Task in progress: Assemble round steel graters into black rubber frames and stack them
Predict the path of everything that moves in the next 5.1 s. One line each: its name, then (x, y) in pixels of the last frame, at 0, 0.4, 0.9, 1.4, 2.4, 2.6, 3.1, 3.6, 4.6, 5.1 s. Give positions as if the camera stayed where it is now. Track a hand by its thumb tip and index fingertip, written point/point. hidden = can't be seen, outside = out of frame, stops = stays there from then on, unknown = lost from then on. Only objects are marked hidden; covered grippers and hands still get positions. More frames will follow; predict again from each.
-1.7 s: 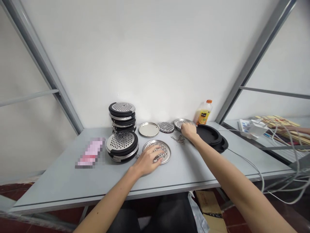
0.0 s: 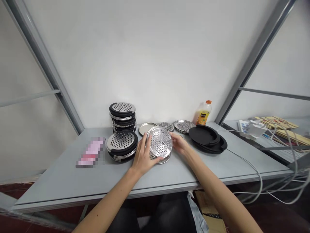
perforated steel grater lid: (159, 142) (158, 148) (159, 150) (158, 149) (159, 149) (159, 149) (159, 149) (158, 149) (159, 145) (158, 146)
round steel base tray with orange label: (160, 159) (159, 159) (160, 160) (158, 158) (159, 158) (159, 157) (159, 158) (159, 158) (160, 150) (159, 151)
left hand: (162, 158)/(151, 135) (160, 159)/(150, 139) (161, 166)/(151, 141) (159, 162)/(150, 140) unknown
right hand: (169, 133)/(165, 134) (165, 139)/(163, 139) (164, 141)/(163, 142) (164, 140)/(162, 138) (163, 142)/(161, 139) (163, 141)/(162, 138) (163, 142)/(162, 139) (163, 140)/(162, 140) (170, 138)/(164, 136) (166, 144)/(163, 138)

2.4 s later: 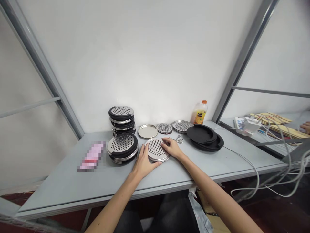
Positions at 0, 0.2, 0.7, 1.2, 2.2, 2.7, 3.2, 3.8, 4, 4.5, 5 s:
perforated steel grater lid: (157, 150) (157, 149) (157, 150) (157, 149) (157, 146) (157, 146) (158, 146) (161, 129) (159, 135) (154, 145) (158, 141)
round steel base tray with orange label: (158, 159) (158, 158) (158, 159) (158, 158) (159, 151) (158, 152) (159, 149) (162, 135) (160, 138) (157, 150) (159, 146)
right hand: (161, 143)/(160, 140) (162, 142)/(161, 139) (162, 142)/(161, 140) (162, 141)/(160, 141) (168, 138)/(163, 137) (165, 144)/(161, 139) (163, 148)/(159, 139) (171, 136)/(169, 132) (166, 141)/(165, 135) (161, 151)/(158, 144) (171, 139)/(161, 137)

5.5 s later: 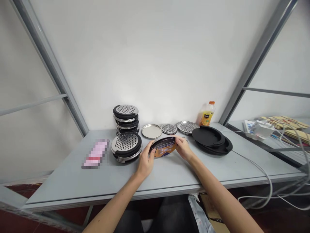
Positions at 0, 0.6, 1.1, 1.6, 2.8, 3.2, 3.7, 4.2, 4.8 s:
perforated steel grater lid: (163, 140) (166, 136) (161, 149) (158, 150) (160, 150) (164, 151) (189, 163) stops
round steel base tray with orange label: (163, 148) (167, 144) (162, 156) (159, 159) hidden hidden hidden hidden hidden
round black rubber frame: (208, 137) (208, 137) (208, 137) (208, 137) (208, 136) (207, 128) (170, 137) (169, 145) (173, 139)
left hand: (153, 149)/(154, 141) (156, 153)/(154, 143) (153, 153)/(155, 148) (154, 152)/(157, 149) (157, 158)/(157, 150) (162, 158)/(162, 151) (161, 153)/(160, 141) (155, 151)/(161, 146) (152, 149)/(152, 135)
right hand: (175, 139)/(167, 138) (177, 136)/(173, 135) (164, 158)/(159, 153) (160, 156)/(157, 146) (215, 145)/(211, 142) (208, 138)/(206, 134) (173, 150)/(171, 149) (177, 151)/(174, 134) (184, 145)/(180, 137)

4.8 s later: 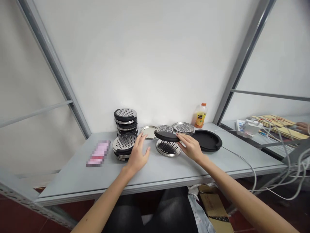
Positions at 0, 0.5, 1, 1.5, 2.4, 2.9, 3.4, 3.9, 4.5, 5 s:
perforated steel grater lid: (169, 148) (169, 148) (169, 147) (170, 139) (167, 148) (161, 149) (161, 151) (160, 152) (162, 154) (165, 155)
round steel base tray with orange label: hidden hidden hidden (167, 138) hidden hidden hidden hidden hidden (165, 150)
round black rubber frame: (167, 137) (159, 145) (157, 154) (156, 155) (155, 152) (158, 154) (159, 154) (157, 155) (158, 156) (156, 153)
left hand: (149, 147)/(149, 134) (153, 156)/(157, 150) (150, 167)/(151, 162) (154, 164)/(153, 156) (155, 151)/(157, 144) (156, 151)/(156, 145) (156, 152)/(155, 143) (158, 154)/(149, 139) (163, 162)/(154, 144) (158, 155)/(155, 143)
right hand: (177, 143)/(174, 136) (160, 156)/(154, 150) (169, 155)/(166, 142) (172, 143)/(169, 136) (176, 142)/(174, 140) (171, 145)/(170, 140) (170, 147)/(167, 141) (170, 145)/(167, 140) (175, 148)/(170, 139) (171, 148)/(169, 141)

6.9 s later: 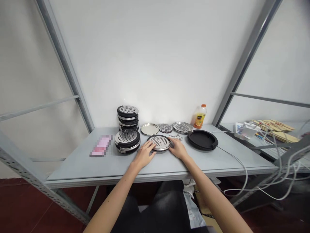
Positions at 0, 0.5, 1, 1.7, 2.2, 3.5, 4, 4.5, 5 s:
perforated steel grater lid: (159, 142) (158, 144) (157, 144) (157, 143) (159, 142) (144, 124) (127, 133) (129, 121) hidden
round steel base tray with orange label: hidden hidden hidden hidden hidden (146, 126) (138, 124) (131, 123) hidden
round black rubber frame: (158, 138) (158, 139) (157, 139) (156, 139) (159, 140) (143, 129) (130, 140) (133, 124) (162, 149)
left hand: (155, 153)/(157, 145) (152, 152)/(155, 145) (152, 152)/(155, 145) (151, 150)/(155, 145) (151, 149)/(154, 143) (138, 136)/(140, 128) (125, 142)/(129, 137) (123, 129)/(123, 123) (155, 139)/(155, 143)
right hand: (169, 146)/(167, 137) (166, 150)/(165, 138) (164, 152)/(163, 141) (165, 150)/(164, 140) (168, 146)/(169, 135) (180, 136)/(172, 137) (177, 136)/(171, 141) (176, 137)/(171, 140) (172, 140)/(168, 140)

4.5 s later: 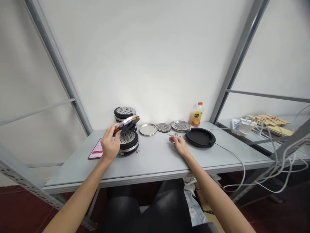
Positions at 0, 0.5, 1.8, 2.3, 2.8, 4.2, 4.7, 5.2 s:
round black rubber frame: (130, 125) (160, 149) (155, 143) stops
small metal clip: hidden hidden hidden (173, 136) (175, 137) (164, 135) stops
left hand: (120, 131)/(120, 124) (153, 139)/(153, 142) (153, 154)/(156, 146) (153, 153)/(156, 146) (153, 153)/(156, 146) (155, 152)/(157, 146) stops
right hand: (174, 136)/(169, 139) (170, 140)/(166, 139) (174, 135)/(173, 132) (174, 137)/(173, 135) (175, 136)/(172, 135) (163, 135)/(165, 131) stops

